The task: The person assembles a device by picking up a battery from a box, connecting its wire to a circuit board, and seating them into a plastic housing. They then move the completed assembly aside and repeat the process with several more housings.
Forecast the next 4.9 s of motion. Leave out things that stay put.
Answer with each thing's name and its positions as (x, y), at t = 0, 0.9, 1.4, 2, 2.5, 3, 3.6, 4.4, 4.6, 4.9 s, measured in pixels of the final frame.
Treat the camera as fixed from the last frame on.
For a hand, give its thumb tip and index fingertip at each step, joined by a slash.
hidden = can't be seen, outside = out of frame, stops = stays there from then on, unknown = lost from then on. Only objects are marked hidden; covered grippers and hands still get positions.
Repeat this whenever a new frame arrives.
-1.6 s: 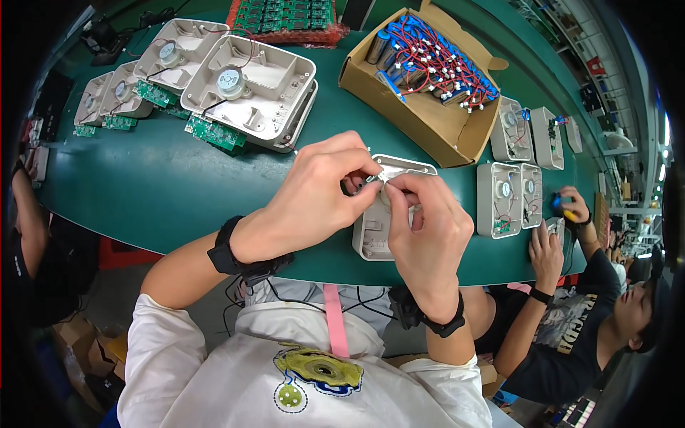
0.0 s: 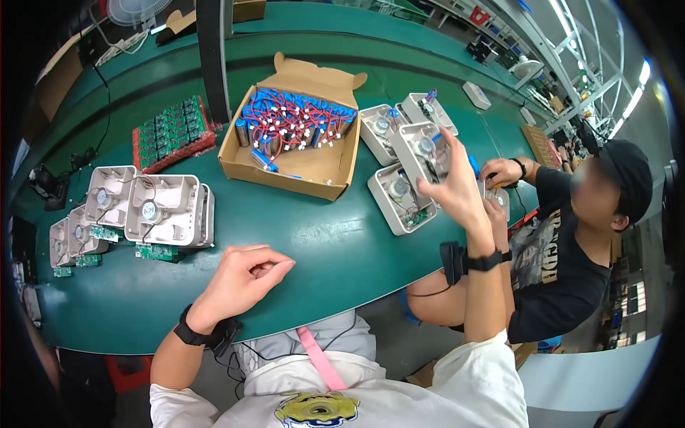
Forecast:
white plastic housing with speaker: (425, 155) (408, 128) (402, 127) stops
white plastic housing with speaker: (163, 209) (163, 209) (163, 209) (243, 260) (268, 270) stops
green circuit board: (157, 253) (157, 253) (157, 253) (199, 262) (222, 269) (230, 261) (229, 268) stops
left hand: (287, 266)/(286, 264) (291, 265)/(290, 264) (195, 286)/(189, 281) (214, 277)/(205, 258) (225, 280)/(219, 269) (233, 280)/(228, 269) (238, 284)/(233, 261) (236, 287)/(233, 265) stops
right hand: (421, 183)/(444, 132) (403, 149)/(411, 102) (223, 256)/(197, 188) (267, 304)/(280, 238) (295, 232)/(287, 227) (290, 242)/(287, 243) (251, 269)/(253, 265) (252, 270)/(251, 266) (292, 206)/(292, 196) (316, 137)/(320, 130)

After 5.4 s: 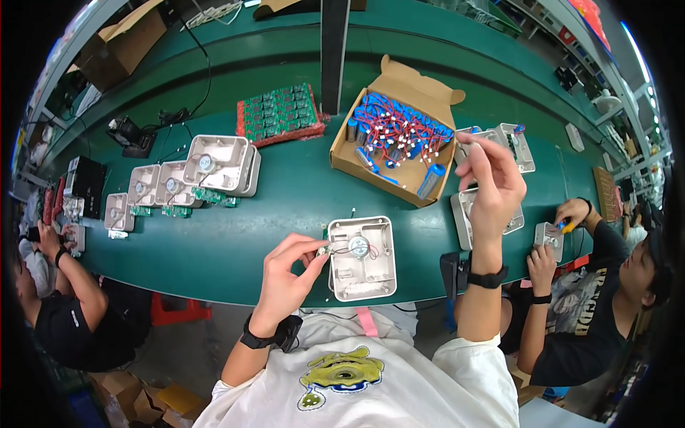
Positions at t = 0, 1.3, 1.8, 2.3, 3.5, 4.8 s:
blue battery with wire: (431, 181) (378, 244) (380, 235) (377, 232) (377, 238) hidden
right hand: (478, 146)/(472, 145) (388, 223)/(382, 218) (350, 265)/(346, 262) (354, 256)/(359, 247) (386, 257)/(374, 257) (352, 258)/(354, 257)

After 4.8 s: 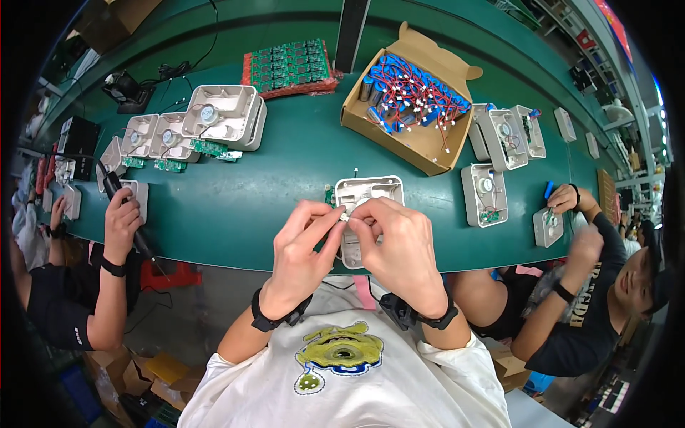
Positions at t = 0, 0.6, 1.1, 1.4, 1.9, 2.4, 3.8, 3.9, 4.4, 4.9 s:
white plastic housing with speaker: (369, 217) (369, 217) (364, 206) (459, 216) (517, 186) (523, 187) stops
white plastic housing with speaker: hidden hidden hidden (364, 221) (364, 221) (371, 223) (375, 232) stops
blue battery with wire: hidden hidden hidden (476, 226) (526, 187) (533, 184) stops
green circuit board: hidden hidden hidden (324, 207) (324, 207) (332, 209) (342, 220) (342, 220) (350, 218) (354, 219)
left hand: (339, 226)/(342, 206) (334, 223)/(337, 205) (357, 246)/(364, 231) (306, 221)/(309, 208) (313, 226)/(305, 199) (340, 220)/(329, 204) (343, 230)/(342, 215) (344, 231)/(343, 216) (349, 227)/(348, 216) (357, 228)/(355, 213)
right hand: (359, 221)/(362, 220) (364, 220)/(372, 199) (344, 253)/(397, 191) (443, 256)/(495, 197) (514, 199)/(536, 172) (373, 256)/(357, 242) (371, 245)/(370, 240) (367, 245)/(367, 240) (369, 222)/(369, 218) (375, 222)/(373, 219)

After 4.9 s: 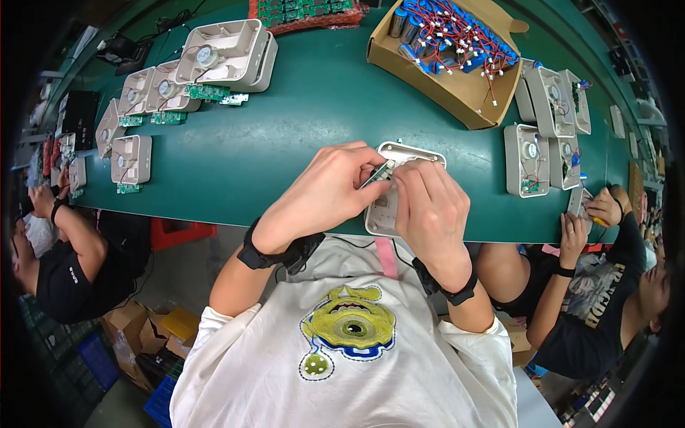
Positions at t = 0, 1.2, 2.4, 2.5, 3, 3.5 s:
blue battery with wire: hidden hidden (457, 160) (457, 159) (426, 168) hidden
green circuit board: (379, 173) (363, 182) (374, 185) (374, 184) (369, 178) (376, 176)
left hand: (382, 183)/(381, 165) (370, 188)/(370, 170) (365, 188)/(377, 172) (365, 189)/(379, 174) (366, 185)/(374, 169) (372, 185)/(377, 166)
right hand: (404, 178)/(402, 174) (496, 87)/(485, 72) (496, 165)/(486, 154) (492, 165)/(481, 154) (451, 157)/(443, 155) (390, 184)/(392, 184)

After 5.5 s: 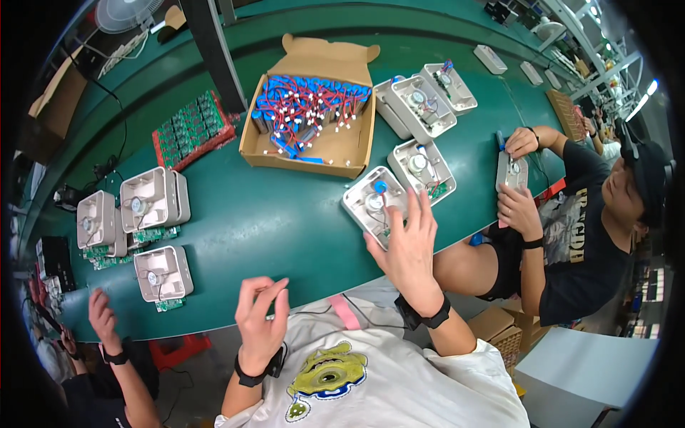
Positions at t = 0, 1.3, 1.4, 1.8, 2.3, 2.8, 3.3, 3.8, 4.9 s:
white plastic housing with speaker: (380, 205) (441, 186) stops
white plastic housing with speaker: (163, 274) (163, 274) (163, 274) (163, 274) (163, 274) (182, 314) (253, 327) (261, 331) (274, 309)
short stack of white housings: (153, 199) (153, 199) (153, 199) (166, 204) (181, 214) (182, 225) stops
tall pile of white housings: (100, 225) (100, 225) (100, 225) (119, 223) (141, 217) (143, 219) (116, 232) stops
blue battery with wire: (380, 187) (452, 187) stops
green circuit board: (169, 305) (169, 305) (169, 305) (169, 305) (169, 305) (178, 335) (232, 333) (254, 312) (271, 296)
left hand: (281, 293)/(284, 282) (77, 247)/(76, 251) (88, 237)/(90, 231) (108, 231)/(101, 224) (121, 233)/(108, 218) (113, 242)/(103, 234) (223, 344)/(211, 323) (250, 324)/(240, 307) (258, 309)/(249, 295)
right hand: (369, 242)/(387, 208) (246, 238)/(205, 196) (210, 224)/(170, 188) (205, 225)/(171, 193) (235, 248)/(193, 204) (217, 348)/(202, 340) (294, 372)/(285, 364) (245, 280)/(248, 263) (266, 300)/(270, 297)

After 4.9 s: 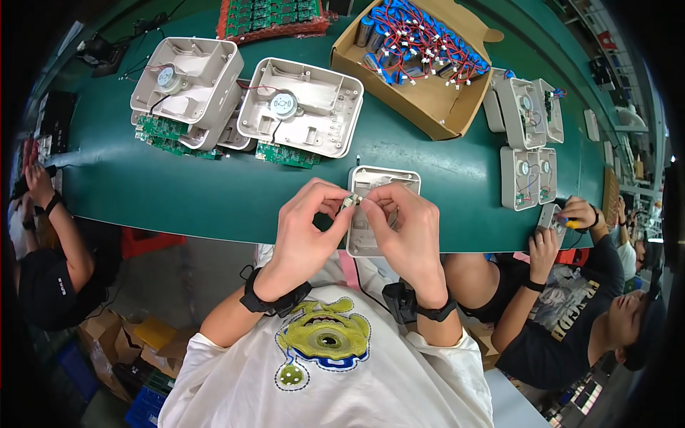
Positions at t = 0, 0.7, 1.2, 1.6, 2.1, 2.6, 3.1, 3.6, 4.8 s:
blue battery with wire: hidden hidden hidden (461, 115) (428, 196) (429, 200) hidden hidden hidden
green circuit board: (350, 201) (342, 198) (347, 197) (346, 198) (346, 195) (349, 197) (355, 193) (364, 193) (362, 193)
left hand: (347, 211)/(345, 196) (348, 206)/(345, 189) (349, 205)/(349, 189) (349, 207)/(349, 192) (352, 202)/(350, 188) (353, 203)/(351, 190) (358, 201)/(355, 186) stops
right hand: (367, 205)/(372, 202) (372, 190)/(374, 186) (422, 86)/(427, 81) (505, 96)/(502, 82) (492, 176)/(482, 157) (472, 185)/(463, 172) (393, 196)/(391, 185) (382, 201)/(384, 194) (372, 201)/(379, 200)

